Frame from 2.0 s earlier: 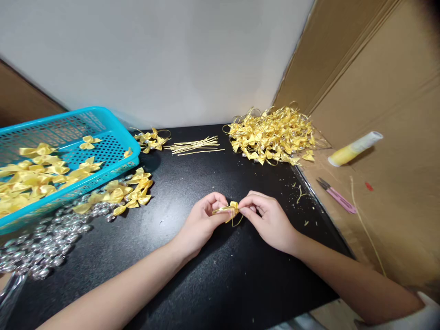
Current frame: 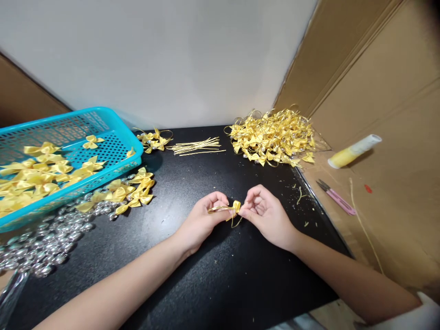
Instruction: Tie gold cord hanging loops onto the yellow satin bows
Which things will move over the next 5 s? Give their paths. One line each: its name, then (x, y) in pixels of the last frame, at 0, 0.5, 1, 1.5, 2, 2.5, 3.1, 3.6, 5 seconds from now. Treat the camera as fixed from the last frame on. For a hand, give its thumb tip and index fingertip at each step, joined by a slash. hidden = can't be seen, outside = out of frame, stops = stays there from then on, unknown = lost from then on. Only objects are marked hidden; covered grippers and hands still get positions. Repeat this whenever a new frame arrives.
thin gold cord: (236, 223) (236, 221) (238, 220) (238, 219) (235, 201) (233, 200) (233, 200) (227, 207) (234, 201)
left hand: (239, 211)/(226, 209) (238, 210)/(225, 208) (240, 211)/(232, 211) (240, 213)/(237, 208) (241, 213)/(239, 210) (241, 214)/(240, 209) (241, 214)/(240, 209) (238, 213)/(237, 207) (239, 214)/(230, 211)
right hand: (238, 212)/(247, 205) (239, 209)/(243, 209) (243, 208)/(249, 211) (244, 208)/(253, 212) (242, 211)/(254, 213) (240, 211)/(256, 208) (239, 212)/(255, 208) (234, 215)/(245, 208) (241, 210)/(237, 214)

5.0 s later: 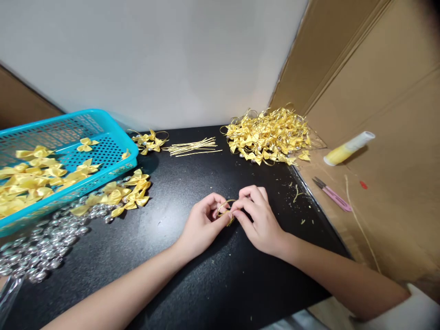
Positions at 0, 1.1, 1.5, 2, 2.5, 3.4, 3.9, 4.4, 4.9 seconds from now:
yellow satin bow: (228, 214) (229, 204) (231, 203) stops
thin gold cord: (230, 201) (248, 196) (227, 191) (245, 194) (233, 189) (228, 191) (227, 191) (227, 194) (227, 202)
left hand: (236, 214)/(227, 211) (232, 208)/(225, 206) (232, 207)/(230, 207) (233, 210)/(230, 204) stops
right hand: (237, 209)/(233, 214) (274, 185)/(273, 179) (241, 209)/(235, 207) (262, 179)/(264, 185) (241, 204)/(240, 209) (239, 206)/(237, 213) stops

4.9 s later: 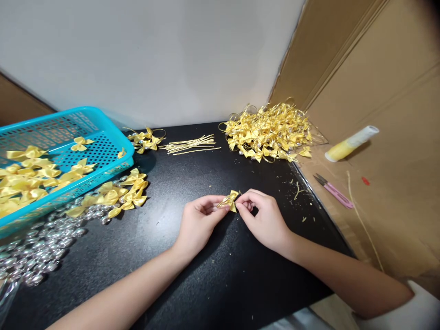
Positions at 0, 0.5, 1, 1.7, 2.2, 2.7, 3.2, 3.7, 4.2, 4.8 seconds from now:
thin gold cord: (226, 201) (226, 191) (226, 186) (227, 189) (223, 188) (223, 186) (222, 186) (226, 188) stops
left hand: (233, 209)/(228, 202) (233, 207)/(231, 201) (230, 208)/(227, 207) (232, 209)/(228, 208) (232, 207)/(227, 209) (231, 207)/(230, 211) (228, 203)/(228, 209) (228, 203)/(227, 208) (228, 204)/(227, 210) (226, 207)/(222, 208)
right hand: (240, 204)/(237, 212) (235, 204)/(235, 206) (235, 204)/(234, 206) (237, 204)/(235, 209) (233, 205)/(235, 207) (234, 204)/(235, 209) (234, 207)/(234, 209) (237, 205)/(240, 208) (238, 207)/(241, 214) (233, 212)/(239, 215)

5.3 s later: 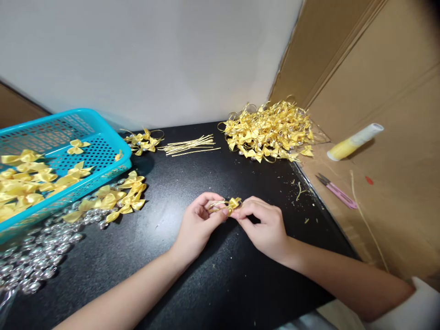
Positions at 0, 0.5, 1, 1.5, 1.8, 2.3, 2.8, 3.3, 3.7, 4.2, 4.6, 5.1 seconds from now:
thin gold cord: (224, 203) (225, 203) (231, 202) (236, 201) (227, 192) (236, 199) (234, 195) (234, 200) (241, 210) (245, 203) (244, 200) (244, 204)
left hand: (231, 210)/(222, 204) (230, 210)/(222, 207) (229, 215)/(226, 215) (230, 211)/(227, 216) (231, 210)/(230, 213) (231, 210)/(227, 212) (231, 209)/(230, 209) (232, 209)/(230, 211) (230, 212)/(225, 212) (228, 213)/(222, 211) (230, 206)/(225, 205) (229, 211)/(226, 211)
right hand: (237, 212)/(238, 225) (237, 208)/(239, 212) (234, 207)/(232, 212) (252, 193)/(249, 199) (244, 198)/(244, 196) (255, 191)/(259, 190) (254, 196)/(257, 194) (255, 209)/(258, 206) (255, 214)/(261, 210) (264, 199)/(269, 197) (263, 197)/(265, 192) (262, 201)/(266, 199)

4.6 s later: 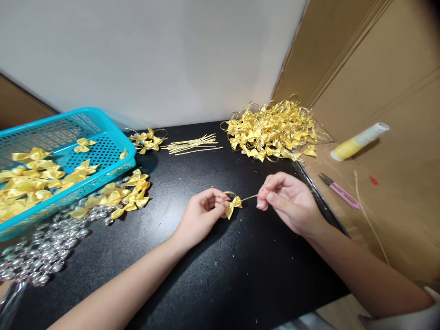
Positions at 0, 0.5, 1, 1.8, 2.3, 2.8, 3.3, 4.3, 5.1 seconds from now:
yellow satin bow: (234, 205) (234, 206) (232, 199) (231, 202) (242, 214) (238, 216) (236, 213) (237, 214) (238, 221)
thin gold cord: (246, 199) (246, 203) (241, 205) (234, 204) (235, 202) (236, 201) (236, 201) (237, 201) (240, 208)
left hand: (232, 204)/(228, 204) (232, 209)/(229, 210) (231, 203)/(223, 196) (226, 191)/(231, 191) (241, 211)/(242, 212) (236, 206)/(238, 213) (236, 205)/(231, 197) (239, 206)/(234, 202) (243, 214)/(233, 204)
right hand: (266, 195)/(268, 191) (265, 199)/(268, 198) (257, 202)/(259, 201) (237, 211)/(235, 214) (240, 201)/(235, 199) (238, 211)/(243, 210) (239, 201)/(246, 205) (240, 199)/(245, 203) (241, 202)/(246, 209)

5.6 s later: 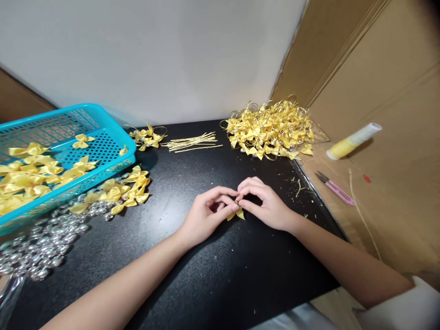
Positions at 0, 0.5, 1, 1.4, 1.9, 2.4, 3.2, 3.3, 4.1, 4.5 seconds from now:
thin gold cord: (237, 202) (232, 193) (236, 189) (237, 188) (241, 189) (238, 194) (242, 190) (243, 190) (242, 195) (241, 196)
left hand: (239, 207)/(238, 198) (238, 203)/(234, 205) (231, 200)/(230, 202) (224, 196)/(229, 194) (244, 197)/(241, 185) (244, 193)/(235, 184) (242, 199)/(238, 189) (242, 200)/(238, 189) (236, 201)/(239, 189) (241, 200)/(236, 190)
right hand: (238, 202)/(239, 205) (238, 199)/(238, 205) (247, 189)/(248, 196) (247, 189)/(248, 196) (248, 185)/(249, 192) (240, 191)/(238, 193) (246, 182)/(246, 184) stops

